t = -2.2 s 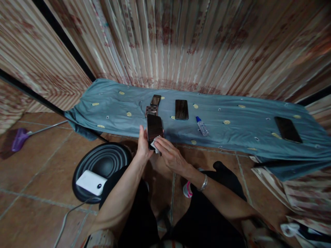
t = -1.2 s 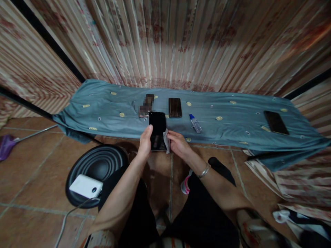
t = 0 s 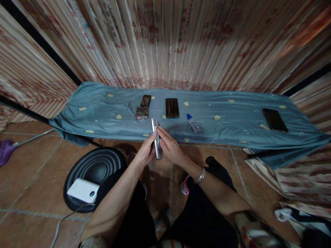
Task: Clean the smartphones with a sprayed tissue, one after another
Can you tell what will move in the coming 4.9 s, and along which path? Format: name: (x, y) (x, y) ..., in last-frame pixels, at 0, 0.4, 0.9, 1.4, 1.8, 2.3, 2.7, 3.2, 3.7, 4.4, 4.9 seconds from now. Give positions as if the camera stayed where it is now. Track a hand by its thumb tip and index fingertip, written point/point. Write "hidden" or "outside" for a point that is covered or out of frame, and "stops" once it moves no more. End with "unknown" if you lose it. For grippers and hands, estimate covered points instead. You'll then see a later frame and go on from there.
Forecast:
lavender smartphone: (156, 139) (160, 142) (163, 146) (165, 147) (165, 147) (167, 148) (163, 148) (161, 148) (153, 145) (148, 142) (150, 141)
crumpled white tissue: (158, 132) (161, 132) (165, 131) (169, 131) (169, 132) (172, 130) (165, 130) (159, 137) (153, 150) (151, 158) (153, 155)
left hand: (157, 131)/(160, 134) (162, 134)/(164, 140) (167, 139)/(169, 138) (169, 143)/(169, 136) (170, 144)/(169, 137) (172, 146)/(171, 136) (170, 143)/(168, 137) (165, 144)/(164, 140) (151, 136)/(155, 142) (147, 131)/(150, 138) (146, 130)/(160, 134)
right hand: (159, 141)/(153, 128) (164, 137)/(157, 124) (167, 134)/(160, 121) (171, 131)/(164, 121) (172, 130)/(164, 122) (174, 129)/(166, 122) (172, 135)/(162, 123) (166, 144)/(155, 133) (161, 154)/(147, 144) (160, 162)/(146, 155) (162, 162)/(149, 154)

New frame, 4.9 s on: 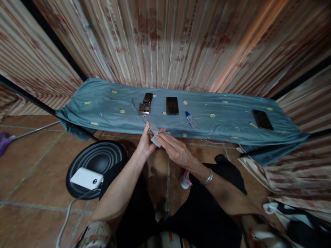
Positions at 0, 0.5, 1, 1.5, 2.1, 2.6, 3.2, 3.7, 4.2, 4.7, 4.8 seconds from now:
lavender smartphone: (152, 132) (152, 128) (165, 138) (171, 143) (170, 143) (169, 143) (167, 140) (167, 138) (167, 138) (172, 142) (170, 141)
crumpled white tissue: (156, 140) (164, 141) (167, 131) (173, 129) (171, 128) (172, 129) (172, 126) (172, 126) (172, 128) stops
left hand: (149, 122)/(161, 126) (144, 120)/(155, 120) (162, 129)/(169, 127) (168, 134)/(176, 137) (169, 133)/(174, 138) (169, 134)/(175, 136) (164, 130)/(173, 132) (162, 129)/(172, 131) (161, 129)/(171, 131) (167, 132)/(176, 135) (166, 131)/(175, 134)
right hand: (164, 146)/(153, 139) (169, 145)/(159, 137) (170, 137)/(163, 127) (175, 132)/(169, 121) (174, 132)/(166, 121) (175, 130)/(168, 121) (175, 129)/(168, 120) (174, 129)/(169, 119) (175, 130)/(168, 123) (178, 127)/(170, 121) (178, 128)/(169, 122)

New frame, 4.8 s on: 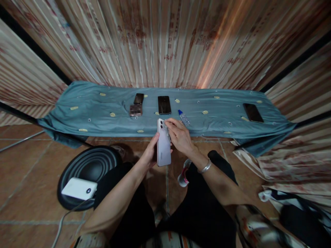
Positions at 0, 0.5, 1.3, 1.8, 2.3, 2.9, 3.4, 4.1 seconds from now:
lavender smartphone: (164, 143) (161, 141) (167, 145) (159, 138) (152, 132) (147, 131) (153, 133) (166, 142)
crumpled white tissue: (167, 130) (161, 134) (166, 129) (158, 136) (151, 146) (159, 143) (165, 147) (169, 125)
left hand: (158, 133)/(168, 135) (156, 130)/(164, 130) (165, 135)/(171, 140) (154, 128)/(163, 130) (146, 124)/(157, 126) (138, 121)/(149, 121) (146, 125)/(156, 127) (160, 134)/(170, 134)
right hand: (170, 129)/(161, 123) (165, 136)/(155, 131) (169, 128)/(160, 120) (161, 139)/(152, 133) (156, 149)/(147, 148) (160, 147)/(155, 144) (163, 141)/(156, 139) (170, 126)/(163, 123)

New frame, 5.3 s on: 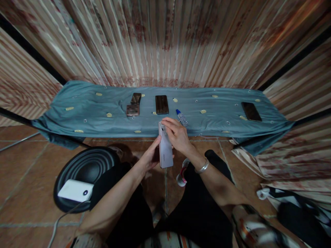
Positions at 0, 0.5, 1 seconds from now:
lavender smartphone: (165, 145) (163, 142) (160, 140)
crumpled white tissue: (164, 127) (164, 128) (158, 132)
left hand: (161, 136)/(169, 139) (157, 134)/(166, 134) (154, 131)/(163, 129)
right hand: (168, 127)/(158, 123) (168, 130)/(158, 125) (162, 136)/(152, 130)

